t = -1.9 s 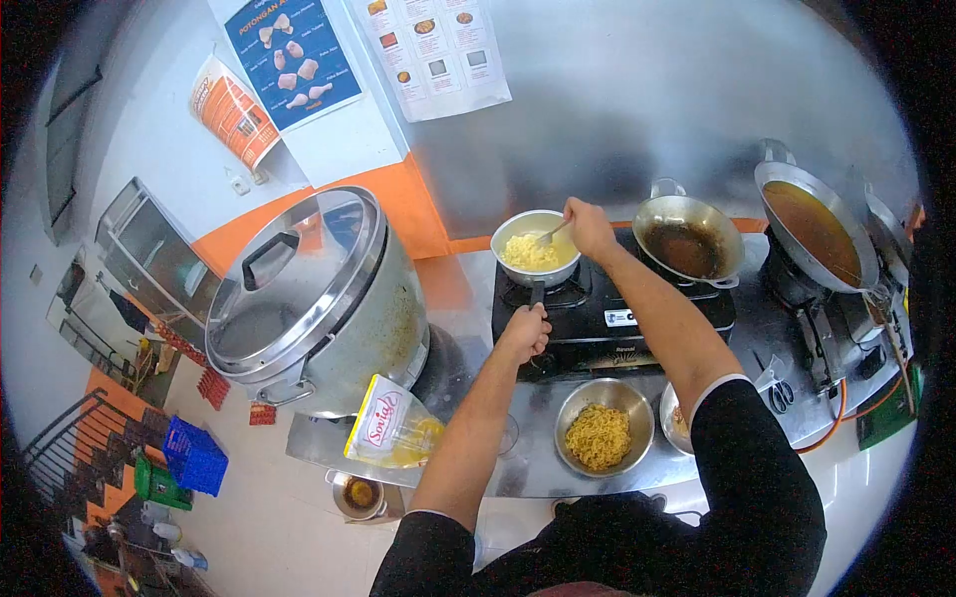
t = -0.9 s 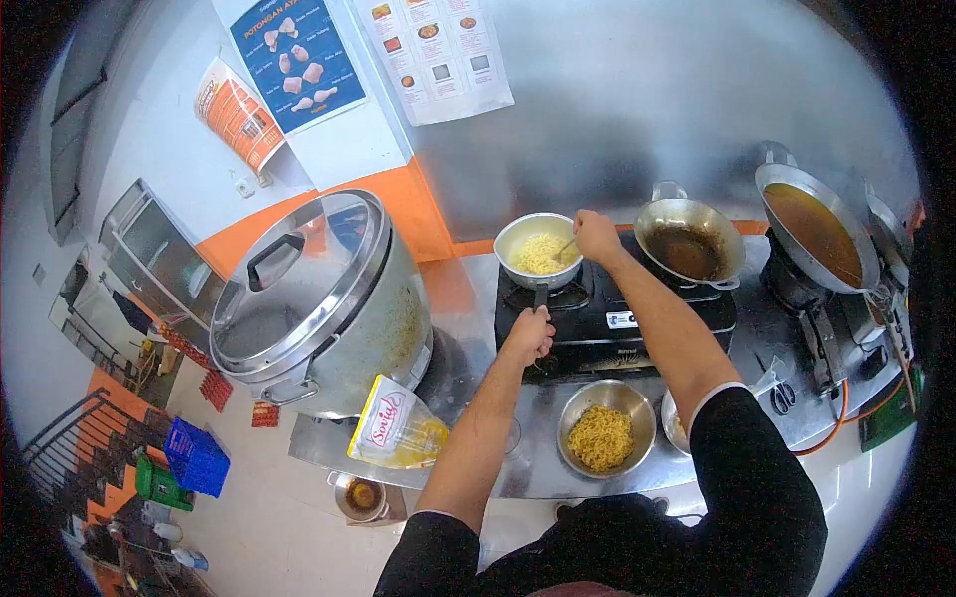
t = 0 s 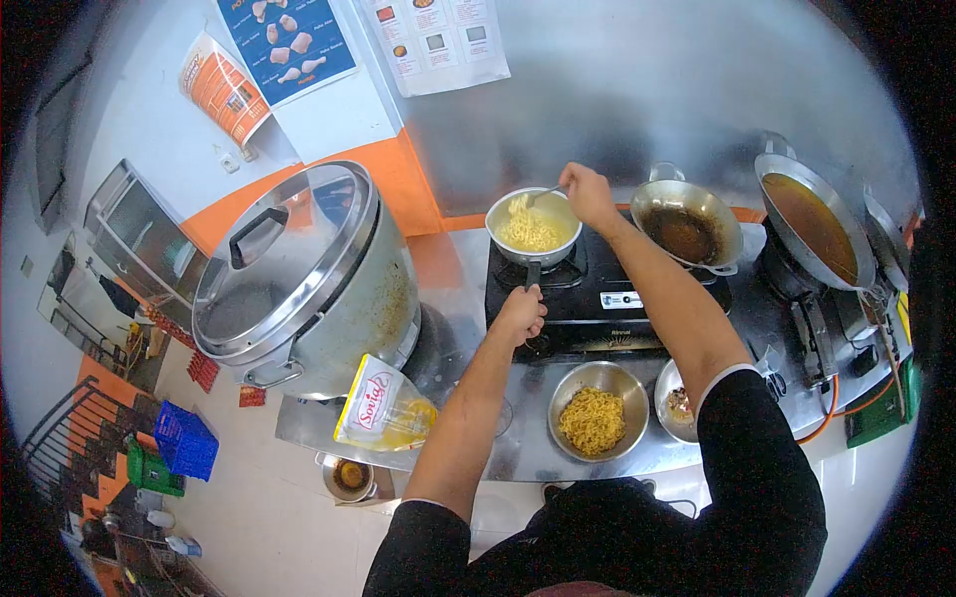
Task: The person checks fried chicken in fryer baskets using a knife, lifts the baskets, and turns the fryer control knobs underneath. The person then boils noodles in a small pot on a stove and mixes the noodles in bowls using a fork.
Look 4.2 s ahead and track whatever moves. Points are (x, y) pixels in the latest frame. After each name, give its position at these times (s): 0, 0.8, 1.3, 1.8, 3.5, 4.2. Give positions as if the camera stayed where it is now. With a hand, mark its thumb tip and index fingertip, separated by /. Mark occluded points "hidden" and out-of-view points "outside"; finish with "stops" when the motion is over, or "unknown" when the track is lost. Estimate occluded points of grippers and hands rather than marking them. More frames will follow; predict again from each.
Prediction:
metal fork: (544, 193) (634, 233) (630, 384) (651, 413) hidden hidden
left hand: (537, 285)/(540, 296) (537, 288)/(517, 287) (580, 474)/(581, 473) (639, 526)/(623, 532) unknown
right hand: (572, 184)/(566, 178) (677, 250)/(671, 243) (672, 384)/(664, 381) (670, 465)/(678, 436) unknown

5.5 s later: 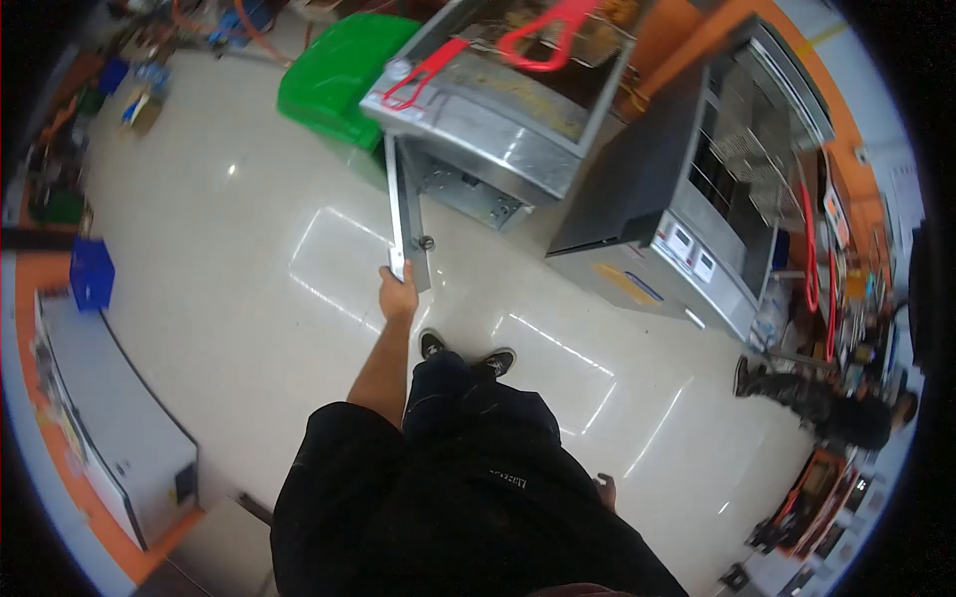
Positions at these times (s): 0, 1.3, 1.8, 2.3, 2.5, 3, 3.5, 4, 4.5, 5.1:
steel fryer cabinet door: (400, 209) (372, 257) (372, 257) (372, 257) (372, 257) (348, 239) (351, 232) (359, 234) (372, 226) (447, 182)
black fryer control knob: hidden (480, 175) (468, 188) (454, 204) (454, 204) (458, 200) (455, 203) (458, 202) (408, 228) hidden

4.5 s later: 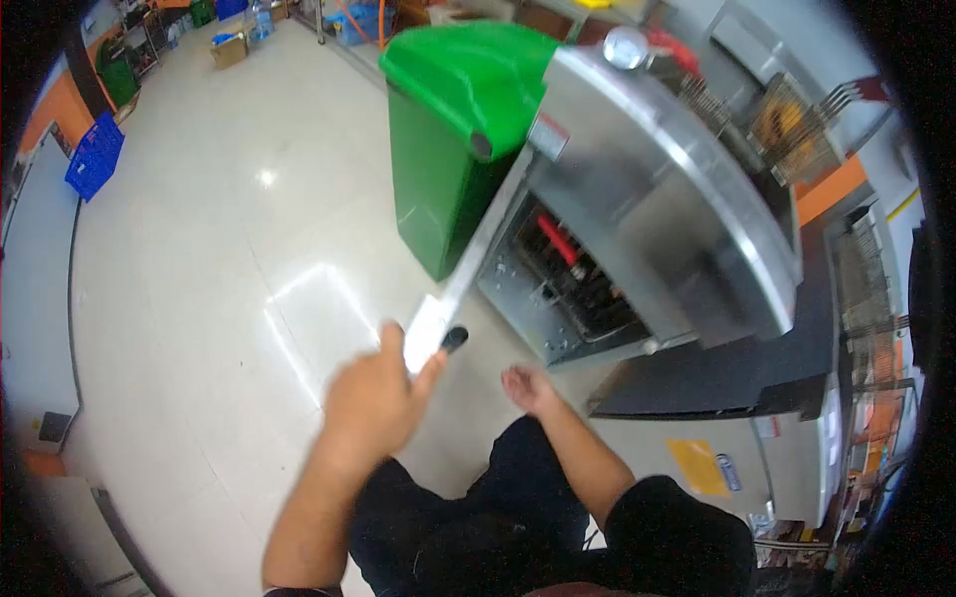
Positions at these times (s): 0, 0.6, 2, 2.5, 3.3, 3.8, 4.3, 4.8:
steel fryer cabinet door: (475, 257) (697, 229) hidden hidden hidden hidden hidden hidden
wire fryer basket with red handle: (717, 112) (717, 112) (722, 55) (727, 38) (726, 29) (728, 29) (730, 26) (731, 14)
left hand: (439, 359)/(392, 350) (671, 374)/(662, 372) (251, 226)/(255, 227) (258, 170)/(259, 182) (239, 243)/(240, 249) (236, 248)/(236, 252) (249, 229)/(248, 234) (263, 231)/(261, 236)
right hand: (518, 365)/(512, 368) (693, 542)/(687, 534) outside/(695, 11) outside outside/(696, 11) (683, 12)/(693, 24) (683, 19)/(692, 29) (682, 9)/(689, 23)

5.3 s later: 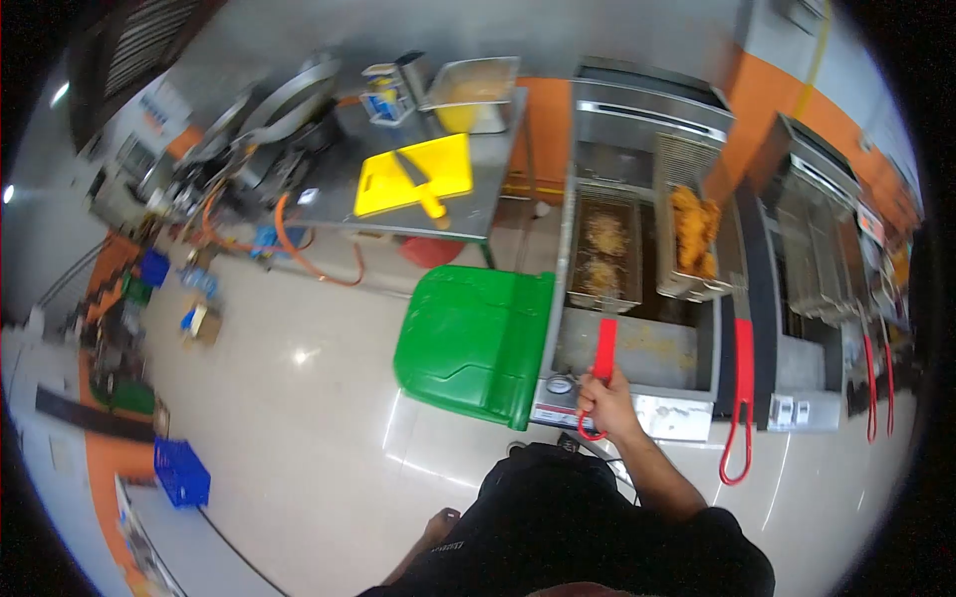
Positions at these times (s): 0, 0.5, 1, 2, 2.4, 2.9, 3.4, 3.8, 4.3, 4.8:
metal fork: hidden hidden hidden hidden hidden hidden (166, 201) (173, 198) (167, 190) (165, 163)
wire fryer basket with red handle: (605, 251) (581, 257) (456, 303) hidden hidden hidden hidden hidden hidden hidden
left hand: (458, 516)/(455, 514) (464, 527)/(463, 525) (392, 518)/(394, 519) (248, 447)/(251, 451) (205, 380)/(209, 386) (172, 295)/(176, 298) (168, 303)/(171, 305) (150, 238)/(153, 239) (150, 195)/(153, 194) (168, 175)/(173, 175)
right hand: (585, 377)/(593, 368) (578, 388)/(583, 376) (437, 407)/(443, 388) (171, 278)/(174, 277) (157, 266)/(159, 264) (158, 228)/(161, 225) (167, 205)/(169, 202) (172, 201)/(174, 199) (166, 190)/(167, 189) (162, 163)/(163, 162)

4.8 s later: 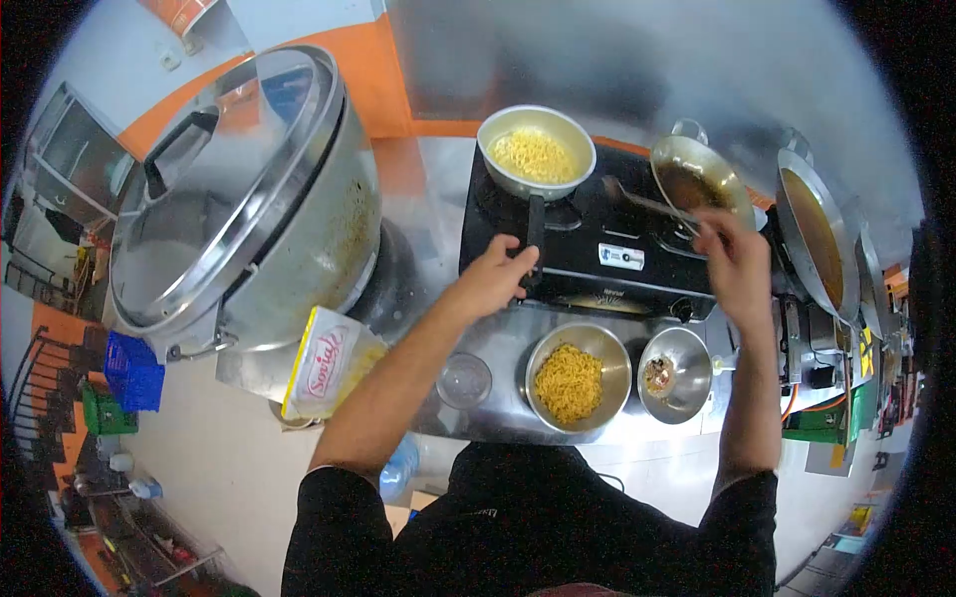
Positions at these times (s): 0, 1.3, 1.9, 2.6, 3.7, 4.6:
small saucepan with black handle: (536, 154) (540, 151) (540, 151) (542, 149) (715, 348) (728, 411)
metal fork: (653, 204) (596, 132) (596, 135) (588, 141) (759, 318) (726, 415)
pale boiled noodles: (532, 155) (532, 155) (532, 155) (538, 152) (684, 338) (687, 408)
left hand: (534, 249)/(519, 247) (531, 301)/(526, 291) (528, 312)/(530, 304) (538, 221)/(539, 242) (643, 475)/(636, 486) (665, 509)/(657, 518)
right hand: (708, 227)/(700, 218) (639, 137)/(631, 132) (634, 137)/(629, 136) (608, 141)/(611, 142) (796, 310)/(786, 301) (753, 422)/(739, 416)

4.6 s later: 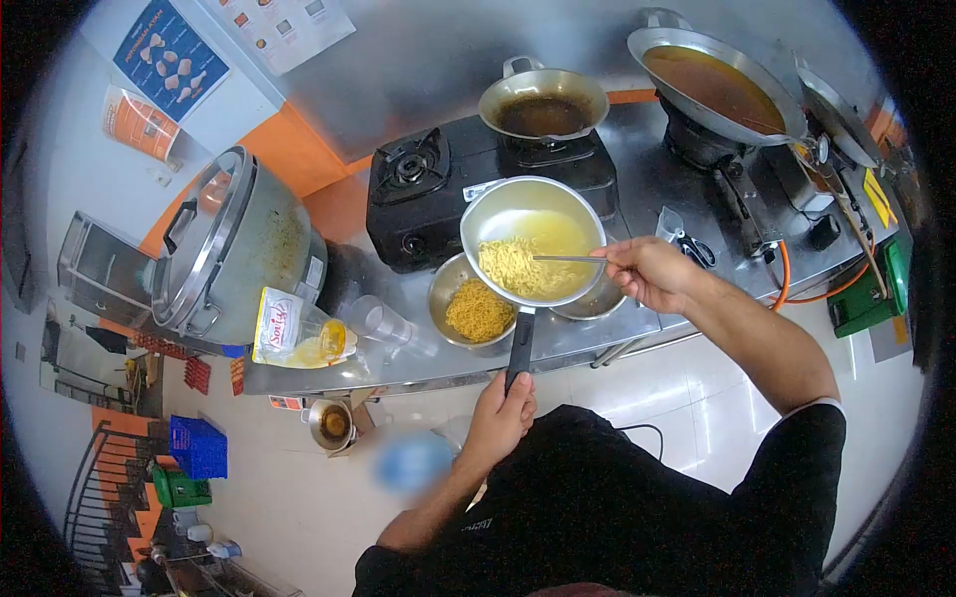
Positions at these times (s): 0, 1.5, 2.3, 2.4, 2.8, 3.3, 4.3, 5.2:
small saucepan with black handle: (533, 243) (517, 242) (514, 225) (509, 221) (492, 217) (493, 212) (417, 171) (397, 141)
metal fork: (568, 258) (570, 207) (605, 239) (614, 237) (641, 251) (554, 203) (613, 259) (616, 275)
pale boiled noodles: (515, 266) (560, 250) (568, 267) (573, 266) (576, 281) stops
left hand: (525, 374)/(531, 392) (521, 342)/(522, 357) (520, 326)/(524, 343) (516, 323)/(520, 340) (503, 318)/(508, 334) (499, 318)/(503, 335) (419, 243)/(431, 258) (403, 181)/(413, 192)
right hand: (615, 256)/(596, 257) (604, 199)/(591, 194) (638, 231)/(628, 235) (656, 232)/(645, 234) (686, 250)/(673, 240) (583, 186)/(568, 178) (651, 251)/(642, 248) (638, 260)/(638, 260)

